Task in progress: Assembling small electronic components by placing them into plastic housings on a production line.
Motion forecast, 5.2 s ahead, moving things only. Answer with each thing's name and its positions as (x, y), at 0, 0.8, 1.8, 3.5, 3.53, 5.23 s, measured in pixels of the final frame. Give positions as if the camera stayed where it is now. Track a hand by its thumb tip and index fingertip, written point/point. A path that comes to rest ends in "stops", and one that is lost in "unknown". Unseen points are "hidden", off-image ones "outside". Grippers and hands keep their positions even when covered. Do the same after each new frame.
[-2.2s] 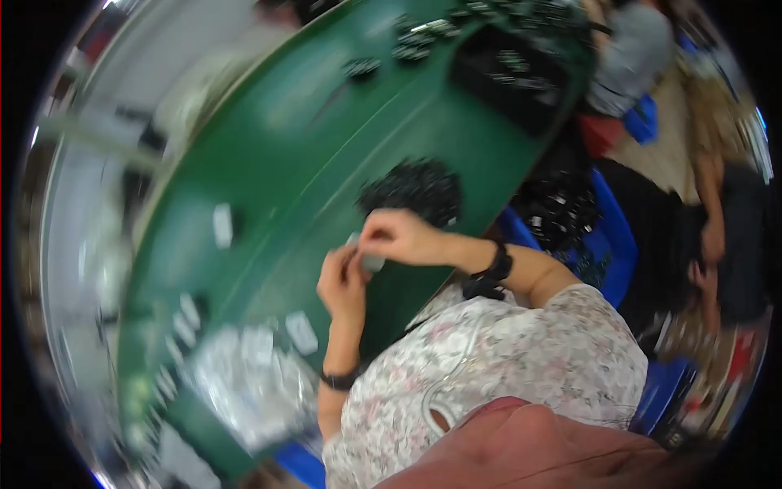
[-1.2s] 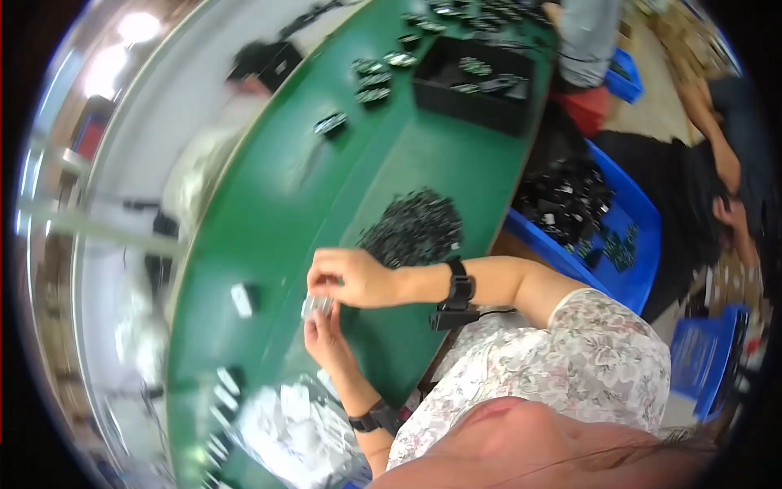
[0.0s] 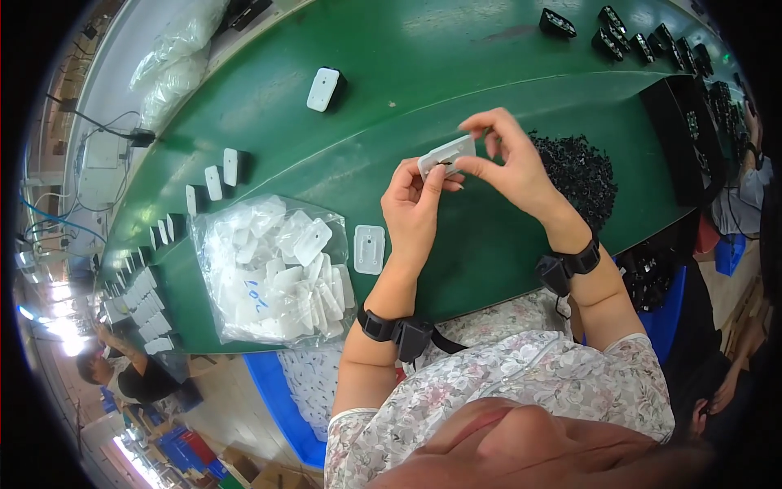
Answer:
white plastic cover: (446, 155) (435, 176) (431, 172) (472, 166) (476, 162) (389, 62)
black housing with circuit board: (557, 24) (543, 30) (464, 145) (471, 151) (473, 147) (402, 69)
white plastic cover: (369, 249) (369, 249) (369, 249) (369, 249) (369, 249) (391, 212)
left hand: (441, 166)/(443, 163) (411, 153)/(415, 144) (600, 374)/(607, 342) (455, 163)/(444, 148) (462, 162)/(450, 147) (379, 198)/(364, 189)
right hand: (462, 155)/(473, 141) (545, 38)/(542, 9) (481, 157)/(466, 123) (481, 165)/(466, 135) (485, 161)/(472, 133) (477, 157)/(479, 154)

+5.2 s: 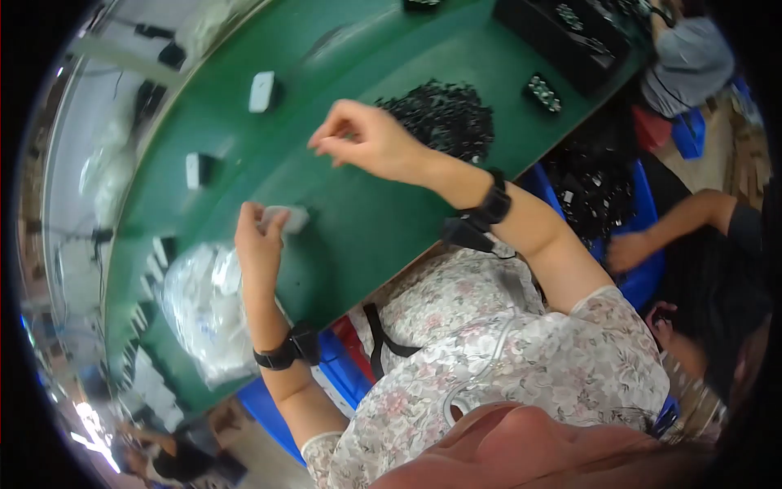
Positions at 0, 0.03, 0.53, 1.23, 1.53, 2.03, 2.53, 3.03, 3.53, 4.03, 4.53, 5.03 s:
white plastic cover: (283, 219) (283, 203) (315, 172) (309, 175) (299, 157) (305, 152) (308, 158) (293, 180) (302, 176) (313, 173) (302, 184) (284, 150)
black housing with circuit board: (422, 4) (422, 4) (422, 4) (422, 4) (422, 4) (422, 4) (422, 4) (422, 4) (360, 23) (293, 158) (284, 178) (263, 176)
left hand: (282, 213)/(268, 209) (284, 201)/(272, 199) (304, 180)/(297, 165) (295, 181)/(291, 170) (302, 172)/(302, 163) (311, 169)/(311, 166) (305, 169)/(308, 168) (274, 179)/(276, 175) (316, 186)/(290, 161) (290, 182)/(279, 147) (294, 202)/(297, 163) (308, 180)/(286, 156)
right hand: (325, 143)/(330, 140) (315, 140)/(320, 137) (319, 161)/(287, 135) (306, 167)/(310, 160) (319, 157)/(321, 149) (319, 159)/(325, 152) (322, 157)/(326, 141) (324, 117)/(323, 88) (368, 28)/(369, 11) (333, 143)/(311, 126) (330, 165)/(306, 153) (311, 155)/(290, 135)

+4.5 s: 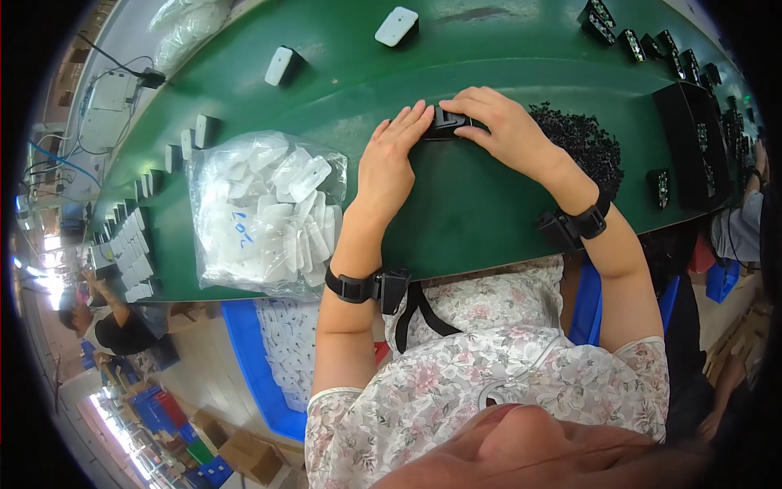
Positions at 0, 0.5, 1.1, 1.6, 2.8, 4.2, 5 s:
white plastic cover: (440, 136) (452, 93) (469, 33) (497, 17) stops
black housing with circuit board: (446, 122) (441, 110) (474, 49) (502, 29) stops
black housing with white cover: (283, 66) (283, 66) (283, 66) (283, 66) (480, 92) (492, 103) (513, 110)
left hand: (404, 144)/(431, 109) (430, 131)/(424, 96) (447, 42)/(448, 49) (443, 27)/(413, 28) (468, 110)/(453, 68) (467, 118)/(464, 92) (446, 113)/(443, 95)
right hand: (463, 130)/(448, 105) (455, 111)/(441, 79) (546, 60)/(547, 43) (561, 72)/(558, 62) (500, 96)/(488, 65) (491, 114)/(487, 89) (471, 110)/(471, 96)

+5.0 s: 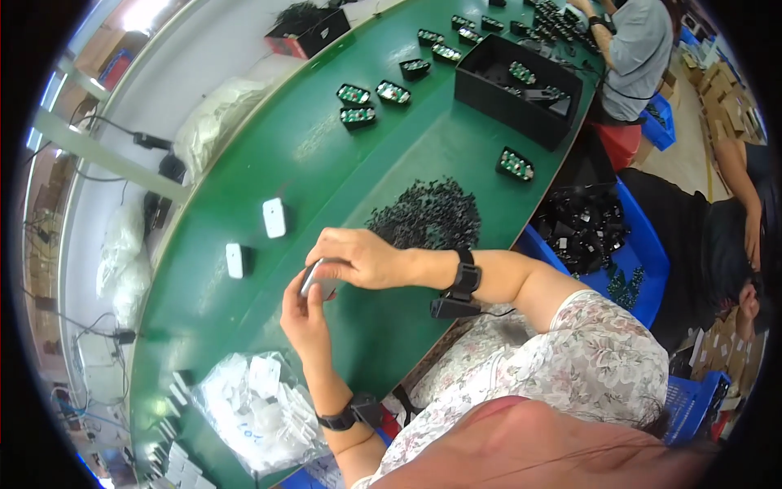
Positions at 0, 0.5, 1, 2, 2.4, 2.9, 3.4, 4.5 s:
black housing with white cover: (314, 276) (197, 311) (200, 320) stops
small black button: hidden hidden hidden (333, 230) (337, 227) (330, 244) (327, 280) (333, 285)
left hand: (311, 282)/(304, 268) (189, 323)/(198, 325) (187, 318)/(193, 340) (266, 368)/(261, 356) (266, 376)/(254, 368) (249, 386)/(242, 379) (331, 292)/(326, 279) (334, 289)/(331, 284)
right hand: (319, 272)/(314, 261) (319, 243)/(319, 222) (373, 217)/(374, 207) (337, 226)/(334, 225) (342, 220)/(337, 220) (335, 238)/(329, 236) (334, 274)/(315, 258) (341, 280)/(346, 275)

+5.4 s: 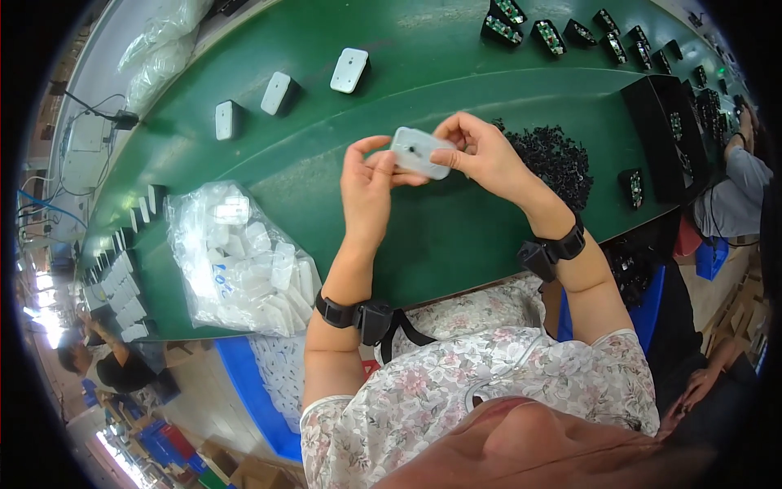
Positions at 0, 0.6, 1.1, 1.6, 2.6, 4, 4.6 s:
white plastic cover: (422, 153) (397, 151) (408, 164) (426, 147) (459, 115) (403, 48) (403, 48)
black housing with circuit board: (501, 32) (441, 57) (414, 149) (417, 154) (449, 96) (414, 57) (414, 57)
left hand: (388, 149)/(396, 144) (408, 172)/(385, 138) (376, 172)/(391, 132) (378, 184)/(402, 145) (441, 114)/(435, 100) (250, 243)/(249, 225) (254, 227)/(241, 202)
right hand: (435, 152)/(441, 132) (451, 62)/(455, 40) (442, 156)/(418, 126) (441, 162)/(416, 135) (472, 126)/(470, 87) (523, 126)/(537, 121) (502, 122)/(516, 121)

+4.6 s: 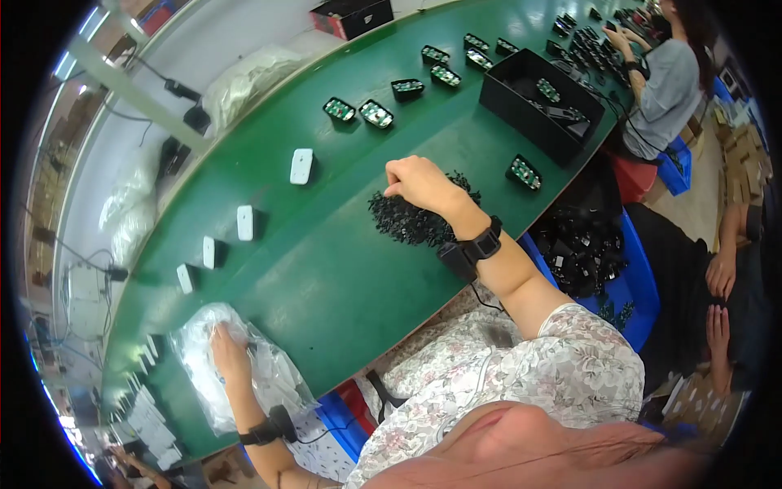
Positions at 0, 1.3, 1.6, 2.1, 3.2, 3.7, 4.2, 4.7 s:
white plastic cover: hidden (302, 258) (312, 260) (319, 249) (316, 244) (326, 239) (313, 265) (315, 243)
black housing with circuit board: (340, 110) (340, 110) (340, 110) (340, 110) (340, 110) (340, 110) (318, 120) (327, 202)
left hand: (242, 343)/(227, 326) (305, 253)/(295, 238) (312, 261)/(309, 254) (318, 257)/(318, 243) (313, 253)/(313, 254) (313, 250)/(316, 244) (305, 252)/(292, 252) (320, 262)/(297, 235)
right hand: (387, 190)/(397, 183) (301, 238)/(311, 235) (309, 250)/(319, 253) (323, 246)/(325, 243) (324, 238)/(325, 223) (325, 245)/(335, 232) (316, 130)/(324, 109) (326, 197)/(322, 173)

